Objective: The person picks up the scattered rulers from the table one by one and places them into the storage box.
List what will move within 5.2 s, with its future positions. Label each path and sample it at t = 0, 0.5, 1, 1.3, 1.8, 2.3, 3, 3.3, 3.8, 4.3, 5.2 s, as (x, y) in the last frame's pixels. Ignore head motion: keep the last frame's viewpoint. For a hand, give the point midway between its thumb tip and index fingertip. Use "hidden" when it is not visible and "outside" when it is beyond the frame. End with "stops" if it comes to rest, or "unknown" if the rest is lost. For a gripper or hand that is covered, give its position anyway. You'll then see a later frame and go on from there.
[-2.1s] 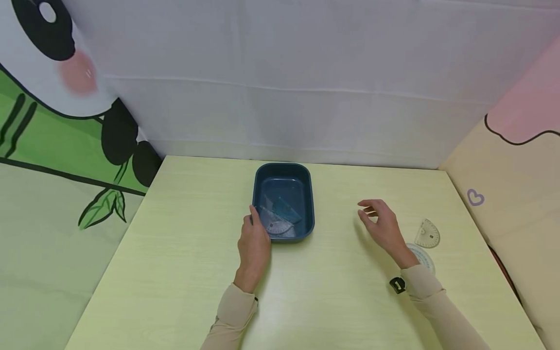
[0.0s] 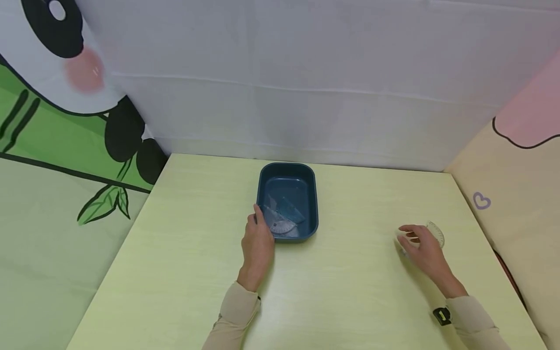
right hand: (390, 233) (396, 239) (403, 246) (405, 249) (408, 254) (413, 256) (414, 257) (415, 257) (413, 255) (415, 253) (413, 243)

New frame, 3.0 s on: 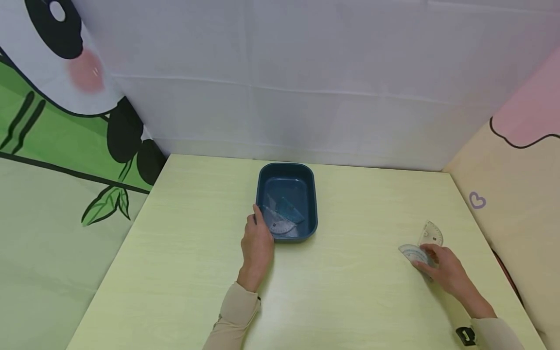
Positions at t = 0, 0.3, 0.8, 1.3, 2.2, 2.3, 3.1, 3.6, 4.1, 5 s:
clear blue-tinted protractor: (418, 257) (418, 257) (416, 259) (417, 259) (412, 253) (411, 252) (404, 245) (401, 241) (399, 227) (400, 229)
left hand: (253, 214) (253, 214) (254, 214) (254, 215) (253, 215) (253, 215) (253, 214) (253, 214) (257, 210) (264, 213)
right hand: (408, 254) (409, 254) (408, 252) (410, 250) (408, 241) (408, 241) (401, 233) (397, 229) (392, 218) (390, 218)

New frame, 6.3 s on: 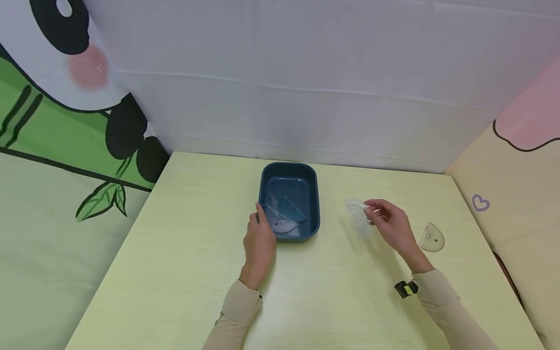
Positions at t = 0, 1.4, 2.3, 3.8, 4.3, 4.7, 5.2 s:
clear blue-tinted protractor: (361, 217) (327, 203) (313, 198) (297, 198) (293, 197) (286, 198) (283, 199)
right hand: (357, 207) (326, 194) (313, 189) (296, 189) (291, 188) (284, 187) (280, 187)

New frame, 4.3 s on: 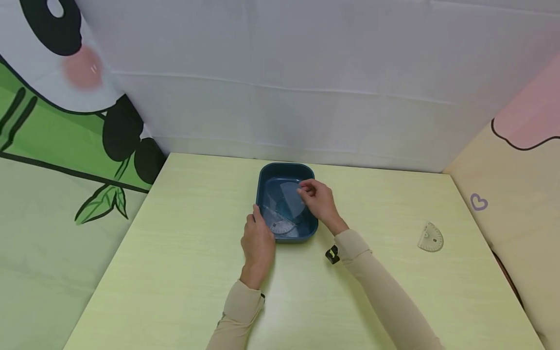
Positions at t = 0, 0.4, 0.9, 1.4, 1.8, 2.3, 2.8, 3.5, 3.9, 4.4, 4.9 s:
clear blue-tinted protractor: (293, 197) (287, 198) (283, 199) (279, 201) stops
right hand: (291, 188) (284, 187) (280, 188) (277, 189) (277, 192) (277, 194) (277, 196) (276, 195) (276, 196) (282, 194) (290, 190)

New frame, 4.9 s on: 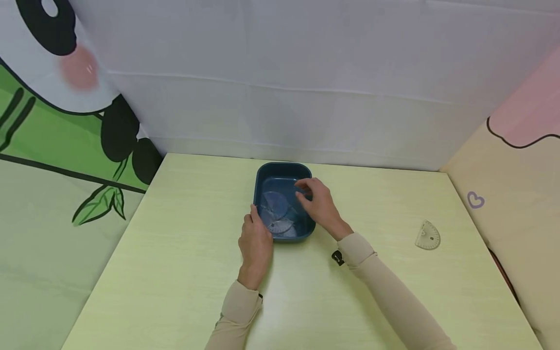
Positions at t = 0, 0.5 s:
right hand: (288, 189) (300, 189)

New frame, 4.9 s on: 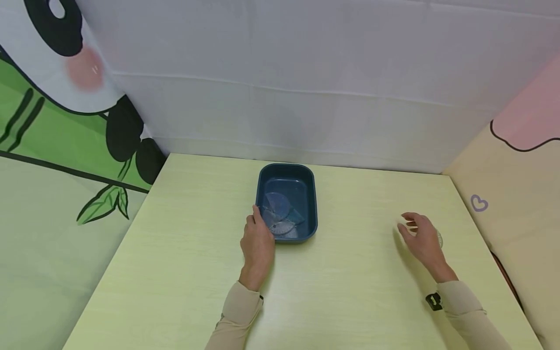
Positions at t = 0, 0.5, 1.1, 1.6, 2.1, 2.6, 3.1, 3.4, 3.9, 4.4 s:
small clear protractor with dark markings: (440, 239) (440, 239) (440, 239) (430, 235) (430, 235) (430, 233) (429, 232) stops
right hand: (392, 219) (402, 224) (415, 230) (419, 234) (421, 235) (427, 234) (426, 233) (427, 233) (427, 233) (424, 229)

